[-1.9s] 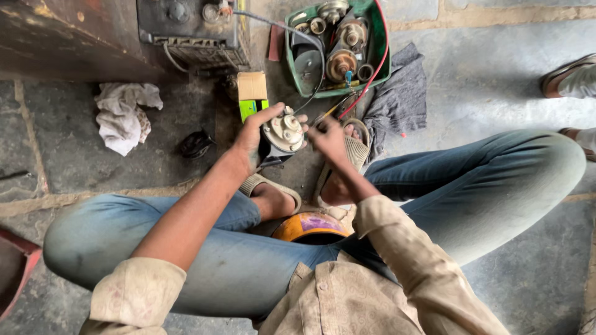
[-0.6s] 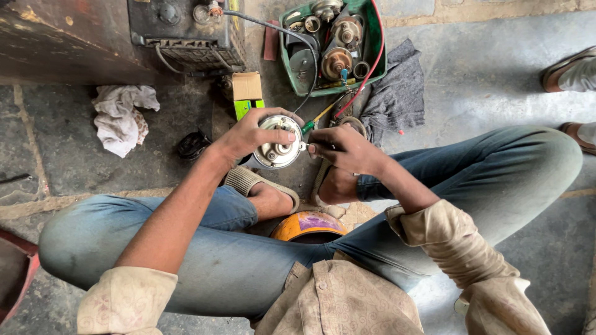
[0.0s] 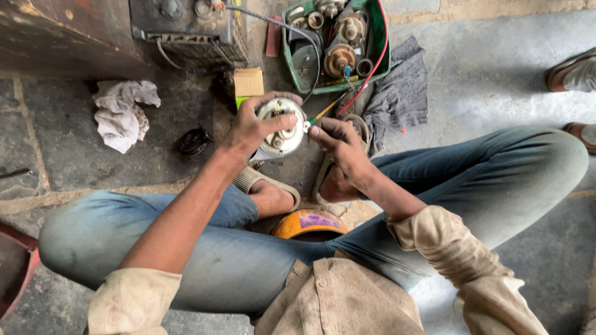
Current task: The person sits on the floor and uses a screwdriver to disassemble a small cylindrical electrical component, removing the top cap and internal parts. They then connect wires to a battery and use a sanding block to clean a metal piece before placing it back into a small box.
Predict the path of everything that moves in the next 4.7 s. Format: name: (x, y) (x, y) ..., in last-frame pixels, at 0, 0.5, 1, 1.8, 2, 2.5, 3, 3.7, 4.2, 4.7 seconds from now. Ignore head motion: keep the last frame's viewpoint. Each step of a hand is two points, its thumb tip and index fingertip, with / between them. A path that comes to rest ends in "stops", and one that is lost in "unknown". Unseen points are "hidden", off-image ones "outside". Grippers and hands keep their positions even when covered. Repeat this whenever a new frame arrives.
round silver and black horn: (280, 128) (275, 110) (277, 111) (278, 110) (278, 114) (268, 105) (285, 100) (300, 132) (300, 137) (303, 131)
small steel wrench: (310, 128) (313, 126) (297, 138) (298, 137) (298, 139) (291, 133) (311, 162) hidden hidden (318, 121)
left hand: (291, 124)/(297, 107) (281, 103)/(286, 84) (290, 101)/(287, 82) (293, 100)/(288, 83) (291, 105)/(286, 86) (283, 96)/(266, 74) (311, 104)/(280, 79) (309, 152)/(293, 111) (308, 158)/(295, 115) (320, 144)/(300, 113)
right hand: (309, 130)/(310, 140) (315, 128)/(317, 138) (299, 137)/(298, 147) (304, 137)/(303, 135) (299, 141)/(301, 153) (293, 134)/(291, 149) (310, 148)/(303, 142) (331, 126)/(317, 116) (319, 129)/(313, 119) (321, 124)/(335, 120)

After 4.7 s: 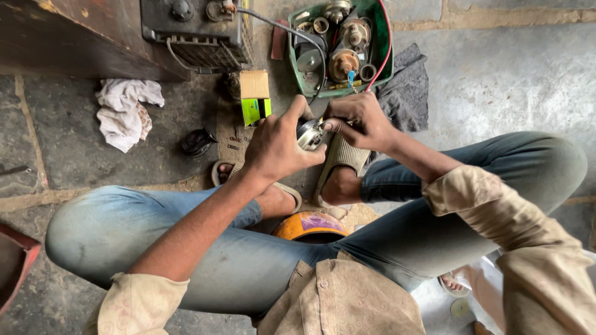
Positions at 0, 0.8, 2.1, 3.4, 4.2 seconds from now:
round silver and black horn: (308, 133) (308, 131) (318, 117) (301, 115) (302, 140)
small steel wrench: (323, 124) (326, 124) hidden (332, 132) (327, 146)
left hand: (325, 147)/(306, 116) (321, 151)/(307, 110) (298, 100)/(305, 77) (302, 110)/(311, 100) (304, 130)/(313, 128)
right hand: (326, 127)/(339, 123) (334, 128)/(344, 114) (336, 72)/(327, 64) (336, 136)/(338, 130) (330, 150)/(335, 141)

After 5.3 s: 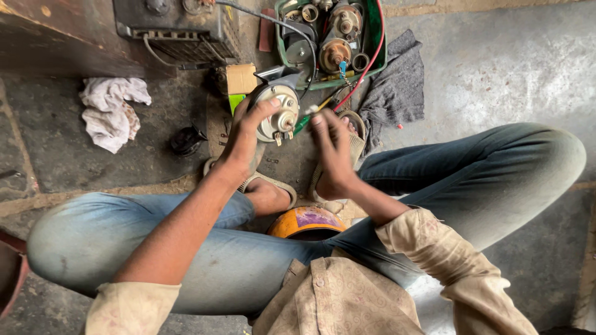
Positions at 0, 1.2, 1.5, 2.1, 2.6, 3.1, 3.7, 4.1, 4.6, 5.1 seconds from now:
round silver and black horn: (276, 111) (284, 138) (277, 127) (283, 143) (280, 141) (279, 139) (279, 140) (281, 141) (281, 143) (277, 141)
small steel wrench: (313, 112) (308, 121) (307, 122) (312, 108) hidden hidden hidden hidden hidden hidden
dark grey cable: (305, 37) (305, 37) (305, 37) (331, 31) (340, 37) (338, 40) (341, 41) (339, 43) (342, 44) (334, 46)
left hand: (273, 102)/(282, 94) (294, 119)/(282, 115) (273, 109)/(279, 107) (278, 123)/(297, 118) (282, 114)/(294, 104) (278, 110)/(295, 108) (277, 113)/(291, 110) (280, 115)/(293, 112) (284, 120)/(296, 110) (280, 120)/(289, 111)
right hand: (314, 117)/(306, 125) (287, 136)/(286, 123) (296, 124)/(292, 129) (307, 86)/(305, 92) (308, 100)/(304, 102) (310, 103)/(305, 104) (308, 104)/(303, 104) (309, 100)/(302, 107) (313, 102)/(307, 103) (340, 91)/(340, 103)

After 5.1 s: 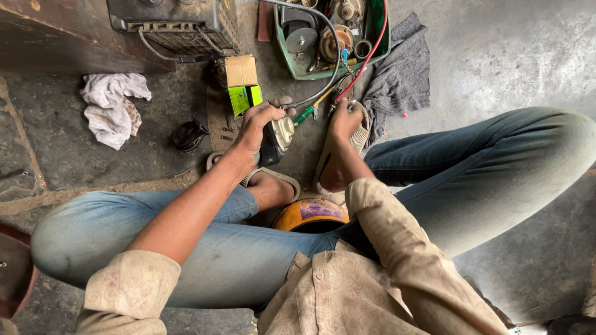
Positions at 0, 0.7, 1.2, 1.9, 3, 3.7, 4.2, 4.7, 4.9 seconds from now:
round silver and black horn: (278, 133) (277, 132) (277, 131) (278, 133) (286, 126) (286, 125) (283, 133) (282, 123) (291, 139)
small steel wrench: hidden hidden (310, 92) (309, 94) (315, 128) stops
dark grey cable: (334, 33) (331, 27) (327, 29) (327, 32) (307, 24) stops
red cable: (381, 39) (384, 34) (384, 38) (382, 42) (399, 16) stops
left hand: (281, 112)/(290, 103) (280, 102)/(290, 101) (276, 93)/(289, 106) (278, 96)/(290, 104) (287, 105)/(304, 102) (294, 117)/(302, 107) (295, 132)/(303, 118) (292, 121)/(299, 104) (306, 150)/(306, 134)
right hand: (342, 81)/(343, 93) (336, 59)/(336, 61) (293, 93)/(304, 82) (290, 91)/(301, 81) (317, 128)/(319, 138) (316, 132)/(319, 136) (322, 140)/(318, 128) (317, 137)/(316, 131) (333, 155)/(327, 140)

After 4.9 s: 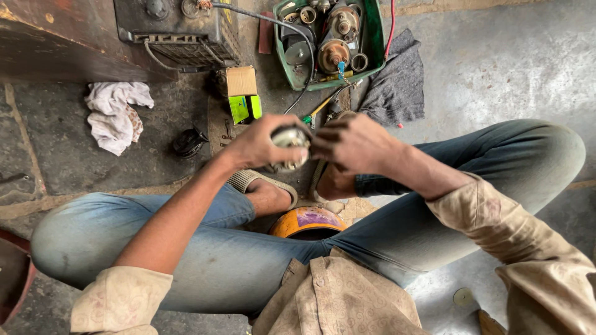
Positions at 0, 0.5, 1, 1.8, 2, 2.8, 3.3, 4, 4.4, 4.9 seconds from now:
round silver and black horn: (289, 147) (293, 145) (298, 148) (297, 151) (292, 151) (299, 160) (298, 150) (277, 112) (279, 118) (274, 111)
small steel wrench: (310, 135) (312, 140) (314, 144) (312, 148) (308, 143) hidden hidden (307, 156) (306, 159) (304, 137)
left hand: (303, 158)/(303, 142) (310, 162)/(299, 124) (313, 164)/(303, 134) (307, 168)/(292, 131) (303, 168)/(289, 134) (306, 177)/(296, 142) (311, 165)/(294, 136) (289, 105)/(270, 84) (290, 110)/(272, 88) (284, 103)/(269, 81)
right hand: (329, 163)/(323, 148) (321, 139)/(321, 125) (322, 148)/(322, 134) (324, 152)/(318, 136) (319, 146)/(321, 132) (323, 161)/(310, 151) (330, 158)/(321, 143) (303, 143)/(297, 151) (299, 147)/(294, 161) (304, 140)/(305, 143)

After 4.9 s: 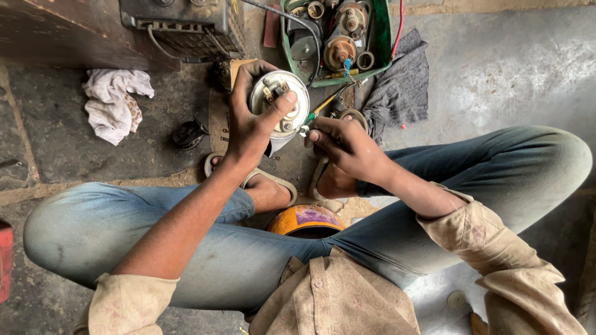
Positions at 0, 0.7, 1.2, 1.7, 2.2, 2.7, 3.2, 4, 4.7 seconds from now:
round silver and black horn: (279, 105) (287, 115) (308, 115) (283, 100) (289, 103) (286, 104) (284, 100) (286, 111) (283, 108)
small steel wrench: (308, 133) (333, 111) (348, 98) (336, 105) (314, 146) (312, 128) (312, 127) (309, 130) (307, 132)
left hand: (290, 97)/(275, 75) (304, 115)/(290, 89) (312, 122)/(300, 92) (265, 89)/(282, 83) (280, 96)/(285, 88) (284, 93)/(281, 86) (282, 88)/(282, 83) (294, 103)/(287, 97) (280, 95)/(280, 91)
right hand: (309, 137)/(309, 140) (318, 143)/(309, 136) (342, 102)/(329, 102) (340, 109)/(334, 119) (309, 129)/(299, 138) (306, 132)/(304, 145) (312, 133)/(315, 139) (314, 136)/(319, 133) (303, 134)/(303, 148)

